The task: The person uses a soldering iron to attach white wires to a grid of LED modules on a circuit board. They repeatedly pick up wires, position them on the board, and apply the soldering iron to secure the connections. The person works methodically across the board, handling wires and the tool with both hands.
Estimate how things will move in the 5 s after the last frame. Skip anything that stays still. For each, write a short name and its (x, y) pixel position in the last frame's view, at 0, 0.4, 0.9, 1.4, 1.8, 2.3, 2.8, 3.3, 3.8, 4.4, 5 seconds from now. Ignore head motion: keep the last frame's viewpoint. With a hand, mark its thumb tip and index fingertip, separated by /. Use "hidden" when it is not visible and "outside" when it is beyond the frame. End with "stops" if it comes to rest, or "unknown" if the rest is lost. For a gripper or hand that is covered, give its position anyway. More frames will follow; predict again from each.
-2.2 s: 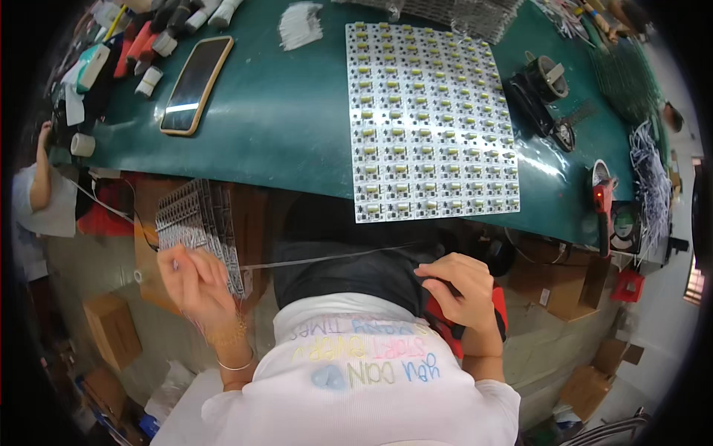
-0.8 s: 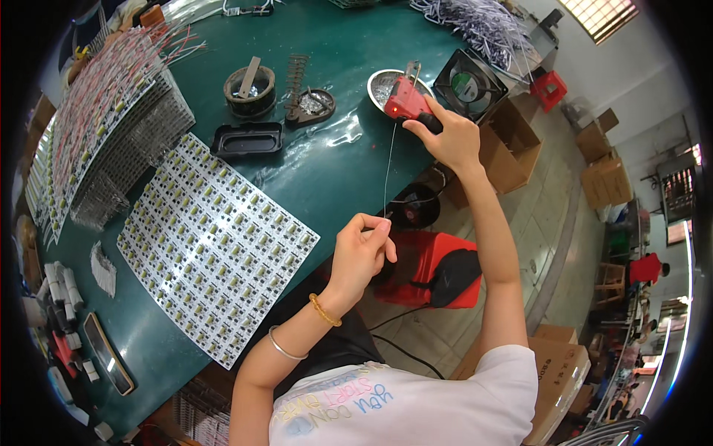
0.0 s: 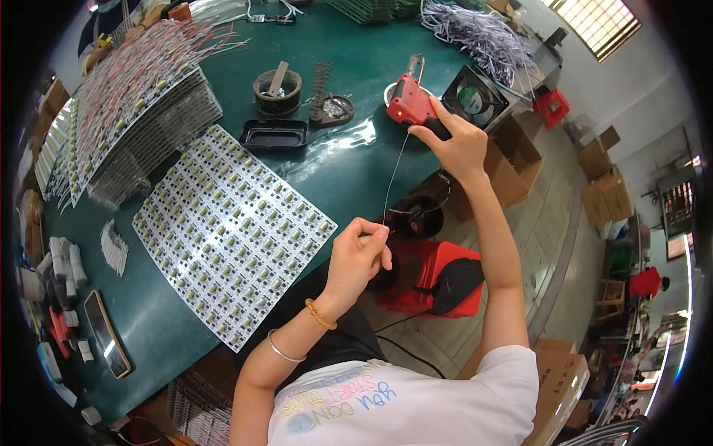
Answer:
red soldering gun: (410, 103) (404, 108) (387, 153) (375, 170) (372, 176) (371, 179) (366, 188) (462, 210) (448, 187) (475, 158) (482, 144)
thin silver solder wire: (392, 181) (385, 184) (384, 201) (377, 218) (370, 224) (368, 230) (368, 233) hidden hidden hidden hidden
left hand: (385, 227)/(385, 233) (380, 225)/(380, 232) (376, 201)/(379, 210) (369, 218)/(376, 230) (370, 233)/(378, 245) (368, 241)/(377, 247) (371, 240)/(382, 247) (400, 281)/(394, 247) (395, 278)/(382, 248) (169, 343)/(182, 329) (145, 331)/(154, 323)
right hand: (408, 132)/(431, 98) (400, 141)/(426, 101) (388, 197)/(413, 137) (377, 216)/(404, 156) (374, 221)/(400, 161) (373, 222)/(399, 163) (370, 229)/(394, 171) (468, 265)/(425, 197) (416, 301)/(405, 236) (463, 182)/(446, 158) (474, 157)/(463, 157)

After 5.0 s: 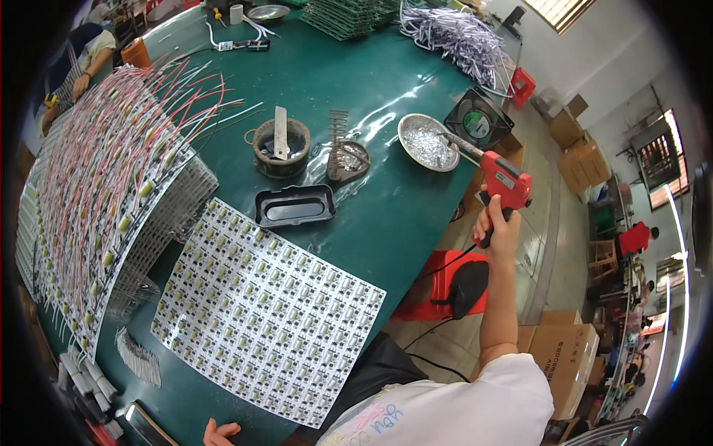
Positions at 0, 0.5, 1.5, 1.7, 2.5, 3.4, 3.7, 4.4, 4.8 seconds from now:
red soldering gun: (504, 181) (495, 180) (502, 182) (499, 198) (414, 255) (422, 253) (422, 254) (425, 252) (432, 245)
LED panel with red and white wires: (106, 184) (106, 184) (106, 184) (106, 184) (106, 184) (84, 151) (72, 154) (86, 168) (86, 168)
left hand: (208, 432)/(209, 416) (207, 431)/(209, 416) (210, 430)/(210, 413) (212, 428)/(214, 415) (137, 412)/(94, 409) (67, 264)/(55, 219) (53, 263)/(37, 220) (79, 272)/(46, 231) unknown
right hand: (496, 192)/(481, 189) (485, 192)/(473, 193) (496, 197)/(480, 191) (490, 221)/(465, 205) (409, 290)/(374, 268) (410, 288)/(382, 260) (412, 288)/(382, 264) (418, 288)/(386, 263) (431, 273)/(397, 253)

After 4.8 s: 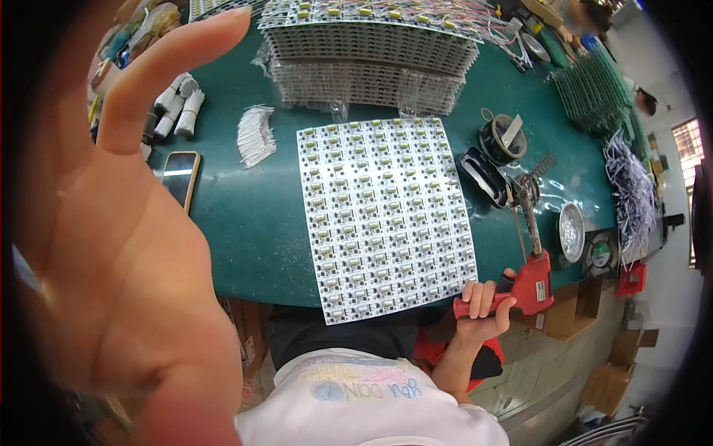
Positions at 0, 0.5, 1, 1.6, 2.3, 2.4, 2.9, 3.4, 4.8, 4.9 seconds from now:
red soldering gun: (534, 283) (535, 292) (528, 272) (550, 288) (554, 291) (552, 295) (553, 295) (554, 294) (555, 284) (553, 285)
black plastic tray: (485, 176) (485, 176) (485, 176) (485, 176) (481, 176) (481, 180) (514, 124) (510, 131) (521, 126) (521, 126)
left hand: (174, 231)/(73, 111) (323, 252)/(333, 198) (351, 279)/(351, 225) (338, 270)/(341, 223) (454, 183)/(464, 165) (456, 182)/(460, 170) (495, 129)/(492, 118) (491, 144)/(503, 93) (346, 251)/(351, 199) (351, 256)/(356, 201)
right hand: (516, 300)/(509, 268) (518, 308)/(507, 272) (513, 291)/(498, 257) (534, 303)/(524, 268) (542, 303)/(537, 271) (540, 307)/(535, 275) (540, 306)/(536, 275) (541, 306)/(536, 274) (545, 293)/(537, 265) (542, 296)/(533, 268)

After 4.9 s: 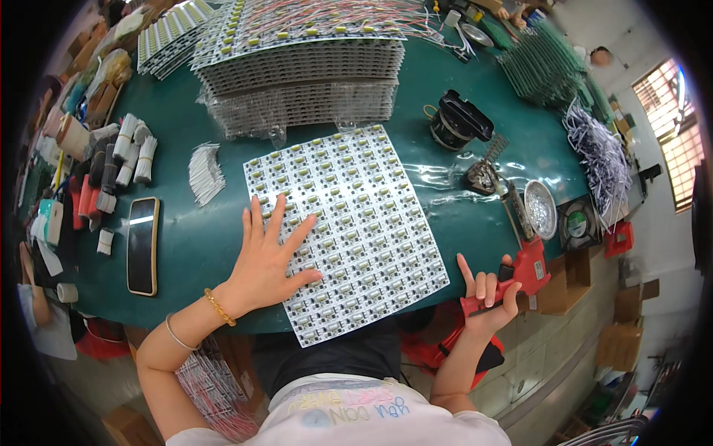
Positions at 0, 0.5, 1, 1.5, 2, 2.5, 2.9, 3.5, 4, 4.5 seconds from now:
red soldering gun: (530, 266) (519, 256) (518, 260) (537, 278) (540, 269) (540, 282) (577, 270) (518, 256) (447, 225) (424, 199)
white LED circuit board panel: (345, 232) (345, 230) (346, 228) (368, 232) (379, 227) (388, 225) stops
small bunch of short white wires: hidden hidden hidden hidden hidden hidden hidden (196, 159) (271, 172) (275, 166)
left hand: (316, 277)/(311, 222) (313, 269)/(308, 216) (329, 343)/(346, 304) (348, 335)/(369, 310) (345, 270)/(349, 216) (339, 266)/(342, 223) (203, 164)/(199, 153) (197, 159)/(193, 158) (269, 177)/(262, 177) (271, 170)/(266, 171)
right hand: (521, 280)/(506, 255) (509, 274)/(486, 252) (508, 279)/(485, 256) (528, 292)/(510, 267) (526, 281)/(515, 256) (511, 297)/(513, 259) (536, 271)/(569, 242) (486, 294)/(480, 243) (410, 273)/(416, 220) (404, 235)/(391, 209)

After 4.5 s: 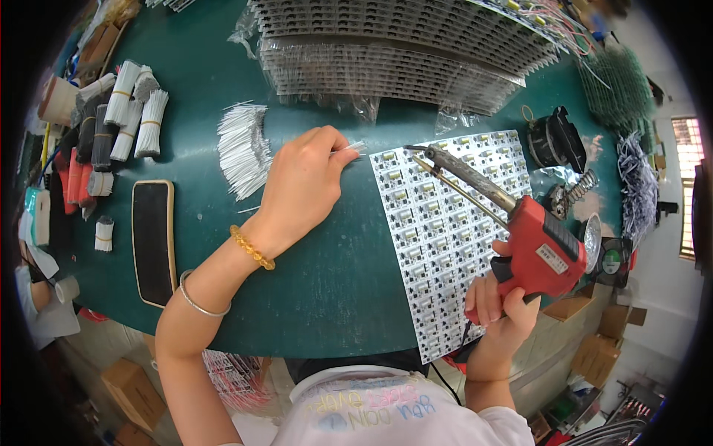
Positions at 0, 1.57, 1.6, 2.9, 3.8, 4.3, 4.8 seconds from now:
red soldering gun: (543, 248) (533, 235) (533, 234) (532, 231) (538, 231) (563, 244) (567, 246)
LED panel with red and white wires: (535, 13) (535, 13) (535, 13) (535, 13) outside outside outside
small bunch of short white wires: (353, 147) (359, 161) (359, 161) (358, 159) outside (386, 13) (370, 114)
left hand: (347, 152)/(337, 151) (354, 168)/(346, 166) (354, 167)/(346, 166) (352, 165)/(344, 164) outside/(300, 1) (384, 11)/(396, 27) (363, 123)/(368, 128)
right hand: (522, 289)/(496, 238) (525, 267)/(494, 236) (525, 267)/(495, 235) (521, 266)/(493, 233) (526, 257)/(499, 228) (552, 272)/(529, 236) (556, 274)/(537, 236)

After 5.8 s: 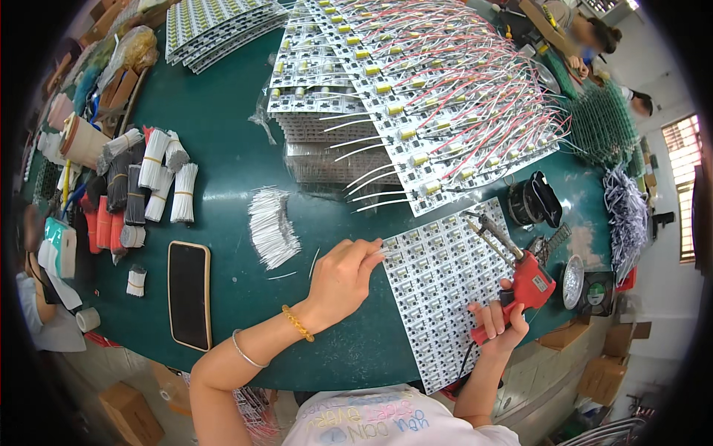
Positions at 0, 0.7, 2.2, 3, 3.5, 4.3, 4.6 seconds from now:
red soldering gun: (533, 281) (529, 282) (499, 315) (497, 311) (497, 320) (495, 324) (500, 328)
small bunch of short white wires: (379, 252) (364, 240) (371, 240) (373, 241) stops
left hand: (375, 254)/(375, 250) (362, 247)/(356, 246) (373, 243)/(362, 243) (371, 245)/(362, 246) (372, 250)/(363, 250) stops
right hand: (524, 303)/(504, 280) (521, 307)/(499, 281) (486, 351)/(474, 310) (482, 343)/(470, 320) (485, 350)/(469, 324) (471, 356)/(468, 329) (480, 360)/(473, 329)

